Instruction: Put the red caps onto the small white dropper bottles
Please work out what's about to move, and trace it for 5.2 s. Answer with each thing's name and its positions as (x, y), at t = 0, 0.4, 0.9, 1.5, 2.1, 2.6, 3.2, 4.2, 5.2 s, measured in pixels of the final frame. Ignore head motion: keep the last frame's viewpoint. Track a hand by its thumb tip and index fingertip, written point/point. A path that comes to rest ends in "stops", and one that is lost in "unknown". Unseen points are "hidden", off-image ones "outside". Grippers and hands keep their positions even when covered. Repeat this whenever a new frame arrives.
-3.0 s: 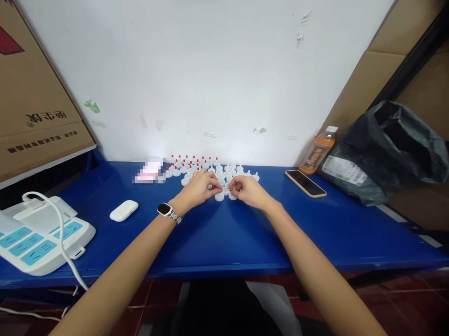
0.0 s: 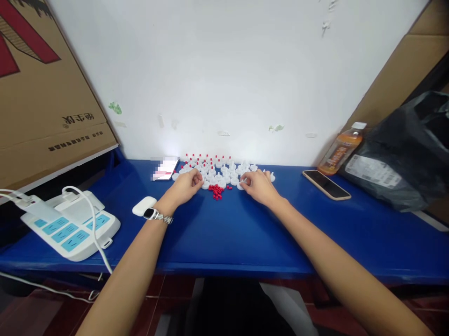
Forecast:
white plastic dropper top: hidden hidden hidden hidden hidden hidden (229, 182) (231, 194) (231, 194)
left hand: (204, 182)/(202, 182) (210, 180)/(208, 181) (247, 176)/(248, 170) (244, 166)/(244, 161) (210, 172)/(211, 174) (215, 168)/(214, 170) (218, 170)/(217, 180) (213, 179)/(211, 184) (217, 179)/(216, 183)
right hand: (243, 183)/(241, 184) (244, 181)/(246, 167) (245, 179)/(245, 166) (243, 169)/(247, 159) (218, 162)/(221, 163) (219, 167)/(218, 166) (230, 182)/(227, 182) (232, 182)/(233, 183) (229, 149)/(227, 150)

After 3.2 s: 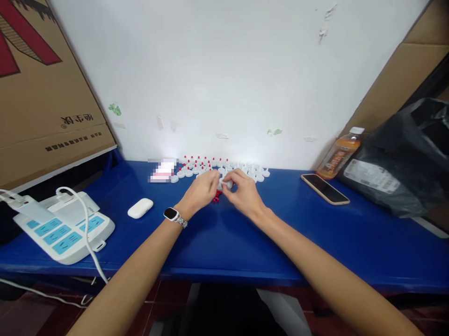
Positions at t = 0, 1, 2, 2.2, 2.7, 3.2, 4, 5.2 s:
white plastic dropper top: (227, 185) (228, 197) (228, 197) (228, 197) (228, 197) (228, 197) (228, 197) (238, 192)
left hand: (216, 173)/(215, 183) (210, 182)/(208, 187) (215, 181)/(214, 186) (218, 179)/(217, 182) (224, 180)/(218, 191) (225, 182)/(220, 191) (220, 186)/(219, 186) (219, 187)/(218, 191)
right hand: (227, 185)/(224, 185) (230, 185)/(231, 186) (227, 152)/(225, 153) (229, 163)/(224, 165) (222, 179)/(219, 171) (222, 183)/(220, 170) (235, 179)/(236, 180) (239, 189)/(236, 189)

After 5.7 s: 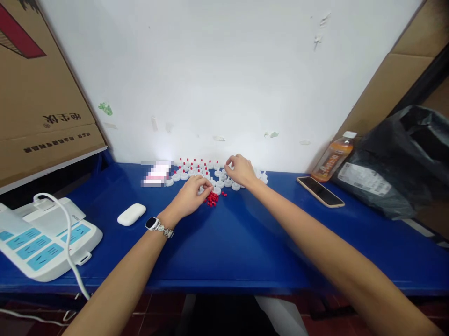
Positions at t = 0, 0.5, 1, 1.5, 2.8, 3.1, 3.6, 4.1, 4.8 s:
left hand: (213, 187)/(212, 192) (212, 188)/(211, 192) (215, 181)/(216, 181) (222, 187)/(218, 198) (202, 187)/(201, 190) (201, 187)/(200, 191) (208, 184)/(205, 190) (227, 194)/(227, 198) (227, 189)/(228, 197)
right hand: (227, 165)/(227, 166) (220, 163)/(219, 164) (222, 170)/(216, 172) (224, 186)/(219, 177) (218, 173)/(218, 174) (207, 175)/(208, 175) (221, 169)/(215, 169) (224, 177)/(220, 170) (227, 176)/(221, 167)

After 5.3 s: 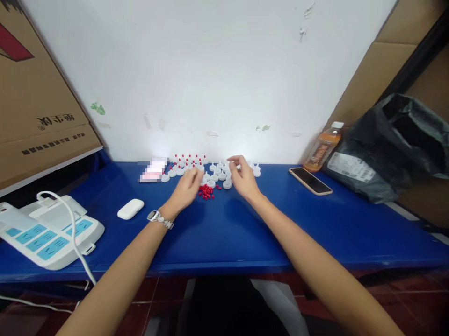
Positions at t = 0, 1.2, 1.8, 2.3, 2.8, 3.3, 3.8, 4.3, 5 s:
left hand: (201, 173)/(199, 182) (208, 183)/(206, 189) (193, 175)/(196, 182) (199, 173)/(201, 176) (221, 186)/(219, 192) (221, 186)/(224, 191) (209, 183)/(205, 189) (208, 187)/(206, 190) (203, 184)/(200, 190)
right hand: (231, 165)/(227, 161) (231, 184)/(226, 179) (200, 165)/(202, 165) (211, 161)/(207, 163) (216, 169)/(208, 168) (215, 171)/(209, 167) (228, 175)/(227, 173) (226, 183)/(220, 174) (219, 176)/(218, 162)

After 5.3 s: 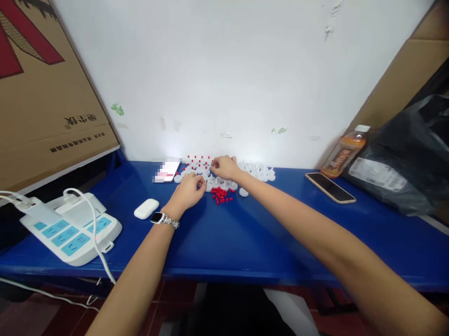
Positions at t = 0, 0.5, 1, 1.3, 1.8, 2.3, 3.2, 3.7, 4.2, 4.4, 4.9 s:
white plastic dropper top: (243, 192) (243, 192) (243, 192) (243, 192) (243, 192) (243, 192) (247, 192) (245, 181) hidden hidden hidden
small red cap: hidden hidden hidden hidden hidden hidden (246, 186) (243, 175) (213, 161) (212, 160) hidden
left hand: (206, 184)/(204, 188) (205, 181)/(203, 186) (233, 186)/(231, 191) (235, 184)/(230, 194) (235, 186)/(231, 195) (227, 187)/(224, 189) (224, 188)/(221, 192) (210, 178)/(206, 186) (208, 179)/(204, 186) (208, 178)/(205, 185) (223, 177)/(222, 181)
right hand: (211, 168)/(212, 169) (213, 159)/(211, 160) (234, 166)/(229, 170) (235, 172)/(227, 173) (234, 174)/(227, 172) (239, 180)/(238, 178) (249, 189)/(247, 188) (242, 177)/(242, 175) (213, 163)/(215, 163) (213, 160)/(214, 162) (233, 172)/(225, 173)

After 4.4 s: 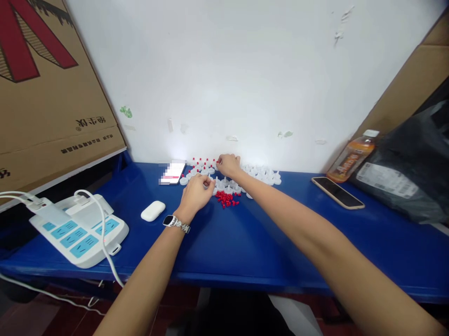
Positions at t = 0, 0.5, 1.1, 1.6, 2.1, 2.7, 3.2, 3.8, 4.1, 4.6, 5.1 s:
small red cap: hidden hidden hidden hidden hidden (246, 188) (246, 180) (228, 167) (221, 162) hidden hidden
left hand: (215, 181)/(211, 188) (231, 180)/(229, 184) (238, 187)/(235, 201) (235, 183)/(230, 196) (217, 170)/(212, 184) (228, 192)/(230, 187) (225, 187)/(225, 189) (226, 187)/(225, 186) (225, 186)/(225, 185) (225, 178)/(222, 181) (233, 181)/(229, 191)
right hand: (219, 163)/(219, 164) (241, 175)/(232, 176) (234, 185)/(235, 179) (233, 187)/(233, 191) (239, 190)/(238, 187) (247, 193)/(246, 194) (244, 182)/(246, 179) (224, 163)/(224, 163) (223, 163)/(225, 163) (227, 174)/(224, 174) (238, 188)/(235, 187)

